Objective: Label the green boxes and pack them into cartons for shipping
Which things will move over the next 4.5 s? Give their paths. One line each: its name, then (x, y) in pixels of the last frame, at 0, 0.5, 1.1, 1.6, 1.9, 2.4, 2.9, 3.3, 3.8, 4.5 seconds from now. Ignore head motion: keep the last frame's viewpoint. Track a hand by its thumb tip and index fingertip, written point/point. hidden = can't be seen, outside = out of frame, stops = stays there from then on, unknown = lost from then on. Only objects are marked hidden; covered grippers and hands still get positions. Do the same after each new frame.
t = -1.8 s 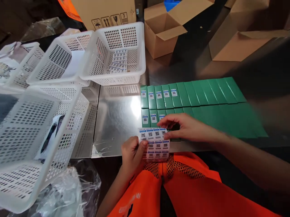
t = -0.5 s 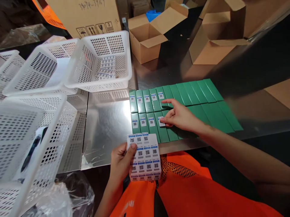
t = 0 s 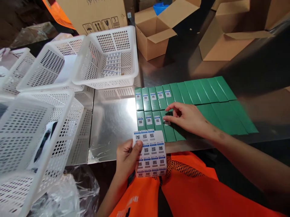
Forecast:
white QR label backing sheet: (150, 153) (153, 153) (153, 154) (159, 154) (160, 157) (159, 158) (163, 154) (172, 150) (171, 154) (165, 149)
QR code sticker: (152, 135) (177, 109) (173, 117) stops
QR code sticker: (145, 136) (148, 135) (148, 136) (157, 139) (179, 89) (176, 91) stops
QR code sticker: (138, 137) (141, 136) (141, 137) (149, 139) (149, 140) (147, 140) (152, 138) (163, 128) (185, 85) (182, 89)
left hand: (140, 139)/(141, 151) (144, 140)/(144, 152) (144, 141)/(143, 153) (152, 143)/(148, 157) (151, 144)/(145, 158) (150, 144)/(144, 157) (155, 143)/(149, 156) (166, 152)/(158, 163) (167, 161)/(160, 169) (159, 154)/(158, 162)
right hand: (162, 119)/(165, 113) (175, 110)/(178, 107) (173, 116)/(176, 99) (159, 137)/(160, 137) (178, 92)/(183, 89) (173, 92)/(178, 79) (155, 138)/(153, 134) (163, 125)/(162, 122) (184, 84)/(185, 81) (180, 90)/(188, 76)

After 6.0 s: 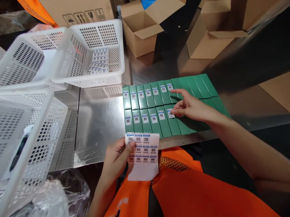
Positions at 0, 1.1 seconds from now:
white QR label backing sheet: (143, 156) (153, 151)
QR code sticker: (146, 139) (185, 112)
QR code sticker: (138, 139) (149, 136)
QR code sticker: (130, 139) (142, 136)
left hand: (133, 142)/(136, 143) (145, 138)/(145, 143)
right hand: (170, 112)/(169, 92) (184, 108)/(183, 96)

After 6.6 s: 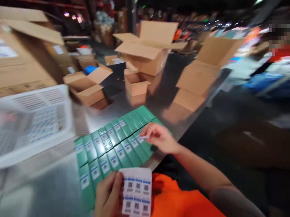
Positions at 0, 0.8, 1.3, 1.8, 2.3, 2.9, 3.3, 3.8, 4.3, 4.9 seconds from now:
white QR label backing sheet: hidden (133, 192) (129, 185) (129, 172) (132, 168) (132, 171) (131, 171) (133, 170) (134, 170) (131, 171)
QR code sticker: (145, 137) (127, 118) stops
QR code sticker: hidden hidden (132, 170) (135, 153) (137, 127) (132, 116) stops
QR code sticker: hidden hidden (124, 172) (128, 157) (129, 152) (131, 155) (130, 155) (133, 110) (136, 114) (134, 114)
QR code sticker: hidden hidden (117, 175) (122, 162) (124, 156) (126, 160) (124, 160) (124, 158) stops
right hand: (145, 142)/(147, 139) (125, 121)/(124, 108) (124, 145)/(120, 133) (132, 154)/(132, 147) (137, 127)/(140, 127) (130, 116)/(130, 106) (129, 124)/(130, 116) (132, 112)/(135, 109) (135, 115)/(134, 105) (125, 161)/(124, 156)

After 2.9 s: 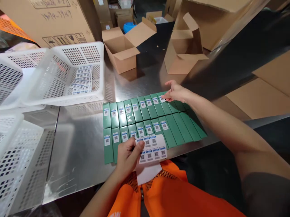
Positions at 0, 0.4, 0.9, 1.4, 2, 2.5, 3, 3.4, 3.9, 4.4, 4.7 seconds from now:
white QR label backing sheet: (150, 155) (150, 155) (151, 154) (152, 155) (150, 156) (152, 157) (151, 158) (151, 158) (151, 163) (147, 166) (152, 162)
QR code sticker: (154, 141) (153, 140) (173, 92) (169, 97) stops
QR code sticker: (147, 143) (146, 142) (146, 141) (146, 141) (147, 141) (163, 127) (172, 123) (164, 126) (172, 123) stops
QR code sticker: hidden hidden hidden hidden hidden (138, 142) (139, 142) (139, 143) (142, 148) (168, 124) (180, 112)
right hand: (160, 98)/(163, 86) (158, 106)/(162, 98) (170, 94)/(174, 91) (167, 98)/(169, 86) (147, 144)/(146, 138) (165, 130)/(168, 128) (170, 122)/(173, 111) (162, 127)/(165, 116) (146, 156)/(145, 148) (153, 163)/(154, 166) (179, 111)/(184, 110)

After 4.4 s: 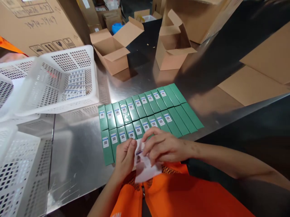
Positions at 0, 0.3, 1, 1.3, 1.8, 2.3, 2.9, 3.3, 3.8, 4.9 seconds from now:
white QR label backing sheet: (146, 162) (151, 157) (151, 158) (151, 158) (153, 156) (145, 157) (160, 153) (163, 151) (162, 149) (159, 150)
QR code sticker: (162, 120) (174, 106) (175, 114) stops
QR code sticker: hidden (165, 153) (165, 154) (165, 155) (166, 156) (159, 139) (170, 138) (170, 133) (189, 96) (169, 91)
QR code sticker: hidden (157, 155) (157, 156) (157, 156) (158, 156) (159, 149) (161, 140) (162, 135) (158, 133) (159, 134)
QR code sticker: hidden (149, 157) (149, 158) (149, 157) (147, 157) (151, 151) (157, 142) (159, 137) (157, 136) (152, 136)
left hand: (134, 139)/(130, 154) (136, 140)/(130, 155) (136, 140)/(130, 155) (135, 141)/(130, 155) (135, 139)/(133, 153) (143, 145)/(134, 129) (145, 133)/(140, 142) (152, 135)/(147, 131) (151, 132)/(146, 137) (151, 132)/(148, 138)
right hand: (151, 158)/(153, 160) (173, 105)/(177, 104) (169, 116)/(175, 110) (170, 116)/(173, 107) (164, 131)/(162, 119) (154, 146)/(149, 134) (167, 137)/(167, 135) (167, 132)/(165, 129) (187, 94)/(188, 94) (159, 133)/(159, 129)

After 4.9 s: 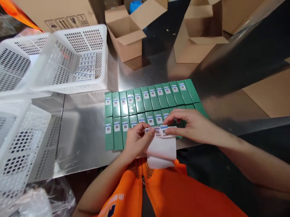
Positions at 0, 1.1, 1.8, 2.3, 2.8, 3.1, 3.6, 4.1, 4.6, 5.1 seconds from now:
white QR label backing sheet: (161, 146) (162, 149) (162, 152) (161, 152) (160, 152) (159, 152) (156, 153) (163, 157) (158, 155) (162, 152)
QR code sticker: (164, 130) (192, 115) stops
QR code sticker: (157, 131) (155, 133) (160, 136) (192, 86) stops
left hand: (156, 127)/(151, 132) (154, 129)/(150, 133) (154, 131)/(150, 134) (153, 131)/(150, 135) (153, 131)/(151, 134) (153, 131)/(151, 134) (151, 132)/(152, 130) (151, 134)/(149, 134) (149, 131)/(149, 133) (153, 134)/(147, 134)
right hand: (164, 130)/(165, 126) (192, 114)/(197, 98) (167, 132)/(167, 134) (190, 86)/(198, 72) (188, 86)/(196, 74) (181, 93)/(189, 84) (168, 139)/(162, 136) (174, 133)/(170, 134) (165, 147)/(159, 137) (158, 133)/(155, 129)

